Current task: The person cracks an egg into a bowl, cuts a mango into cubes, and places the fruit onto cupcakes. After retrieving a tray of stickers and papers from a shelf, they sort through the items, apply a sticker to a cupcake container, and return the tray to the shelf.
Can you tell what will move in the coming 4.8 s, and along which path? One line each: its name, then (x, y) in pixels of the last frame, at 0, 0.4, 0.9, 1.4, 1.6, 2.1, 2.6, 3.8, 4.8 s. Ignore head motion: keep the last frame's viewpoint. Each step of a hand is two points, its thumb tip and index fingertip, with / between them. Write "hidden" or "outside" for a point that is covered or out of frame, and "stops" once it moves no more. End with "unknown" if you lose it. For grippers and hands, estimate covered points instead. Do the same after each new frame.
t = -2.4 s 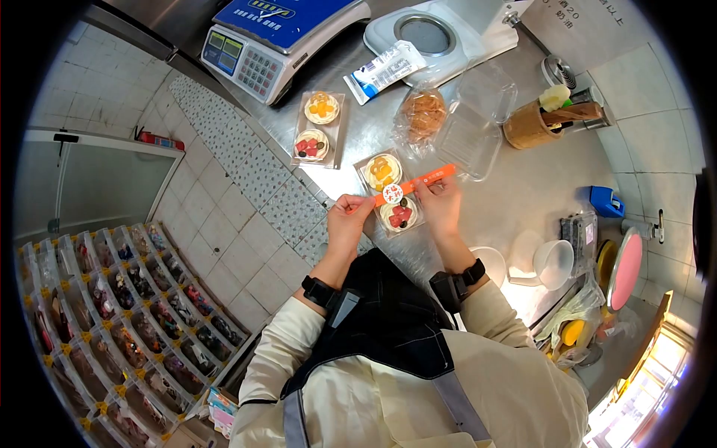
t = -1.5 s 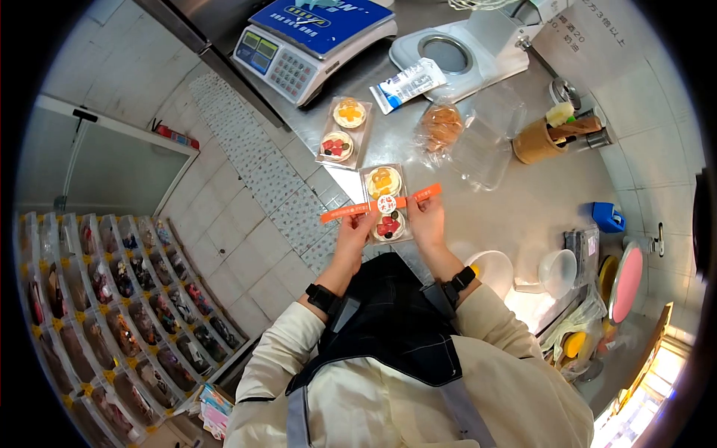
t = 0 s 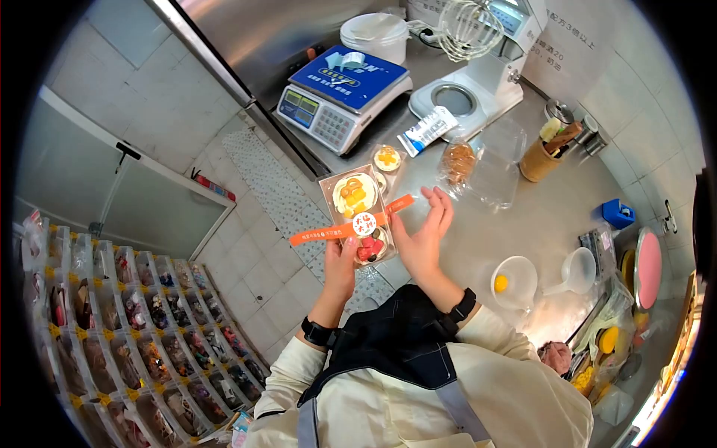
clear box of two cupcakes: (358, 217) (316, 223) (317, 236) (351, 228) (354, 242) (376, 236) (448, 215) (367, 359) hidden
orange sticker strip: (364, 224) (331, 230) (335, 236) (356, 230) (362, 245) (378, 248) (436, 230) hidden hidden
left hand: (351, 234)/(351, 220) (320, 241)/(320, 231) (317, 243)/(327, 245) (350, 254)/(338, 217) (347, 248)/(339, 219) (367, 240)/(371, 227) (425, 228)/(423, 222) outside outside
right hand: (403, 209)/(425, 190) (341, 222)/(348, 202) (342, 231)/(340, 211) (367, 227)/(376, 211) (371, 239)/(379, 214) (386, 237)/(390, 214) (443, 222)/(451, 219) (279, 360)/(274, 364) (241, 437)/(230, 433)

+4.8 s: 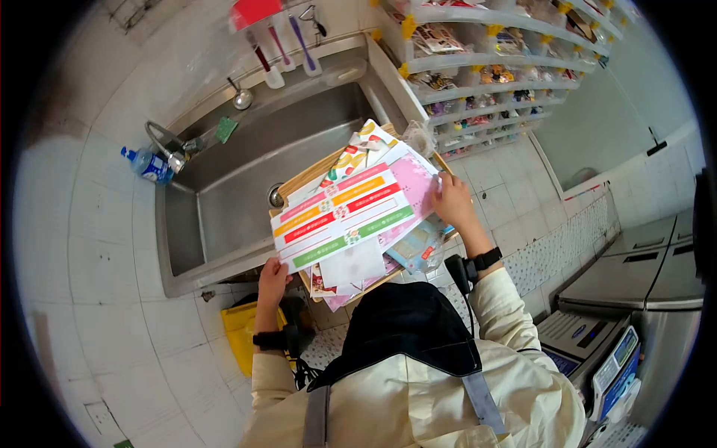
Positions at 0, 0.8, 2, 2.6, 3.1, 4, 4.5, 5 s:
green sticker strip: hidden hidden (453, 141) (460, 175) (357, 280) (516, 163) (620, 292) (544, 390)
white sticker backing sheet: hidden (435, 172) (472, 163) (461, 222) (364, 322) (267, 343) (268, 342) (279, 355)
left hand: (286, 261)/(287, 260) (296, 257)/(273, 234) (297, 260)/(278, 239) (376, 202)/(379, 185) (367, 288)/(366, 274) (246, 385)/(246, 380) (255, 359)/(259, 357) (265, 342)/(272, 340)
right hand: (432, 191)/(438, 174) (453, 177)/(459, 182) (516, 161)/(518, 161) (554, 228)/(546, 227) (365, 290)/(362, 273) (542, 207)/(540, 198) (620, 298)/(613, 309) (562, 405)/(550, 401)

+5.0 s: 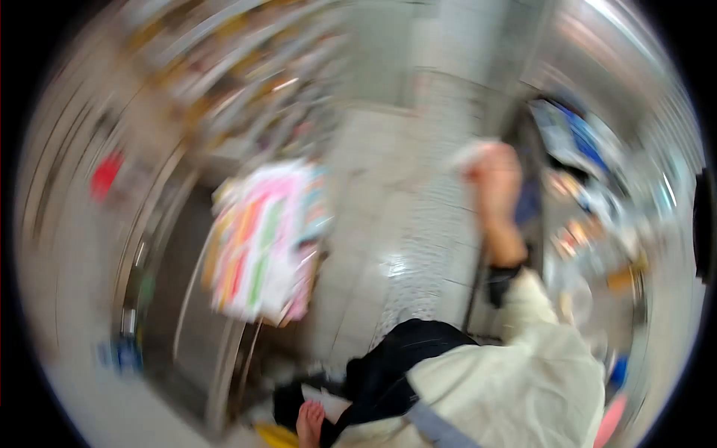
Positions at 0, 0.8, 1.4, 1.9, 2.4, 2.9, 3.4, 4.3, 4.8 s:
green sticker strip: (462, 160) (522, 167) (562, 172) (564, 186) (564, 185) (563, 187) (564, 187) (562, 188) (557, 186)
left hand: (304, 403)/(309, 398) (517, 176)/(518, 166) (552, 152)/(549, 147) (561, 169)/(559, 167) (558, 168)/(556, 166) (559, 170)/(557, 168) (561, 169)/(558, 167) (563, 177)/(559, 175) (561, 178)/(552, 173)
right hand: (491, 147)/(480, 159) (536, 168)/(531, 163) (571, 180)/(566, 184) (571, 193)/(566, 201) (572, 194)/(569, 199) (569, 199)/(567, 203) (570, 199)/(567, 204) (569, 198)/(567, 203) (563, 198)/(559, 203)

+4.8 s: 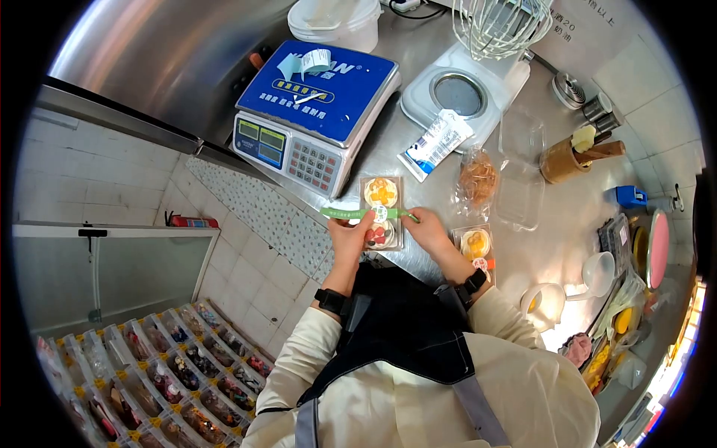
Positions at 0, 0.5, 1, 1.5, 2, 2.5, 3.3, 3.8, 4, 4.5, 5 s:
clear box of two cupcakes: (381, 213) (367, 230) (340, 214) (351, 233) (384, 227) (377, 250) (406, 215) hidden hidden hidden hidden
green sticker strip: (379, 213) (365, 228) (348, 220) (347, 237) (378, 231) (375, 257) (403, 214) hidden hidden hidden hidden
left hand: (370, 209)/(352, 206) (360, 232)/(355, 226) (342, 225)/(331, 214) (340, 243)/(346, 231) (330, 262)/(331, 246) (365, 260)/(347, 230) (332, 261)/(335, 253) (305, 440)/(305, 433) outside outside unknown
right hand: (403, 214)/(404, 215) (393, 226)/(395, 232) (364, 237)/(370, 208) (367, 245)/(370, 221) (393, 233)/(391, 218) (384, 259)/(383, 229) (407, 206)/(423, 189) (351, 225)/(349, 200) (303, 383)/(294, 379) outside/(325, 447) unknown

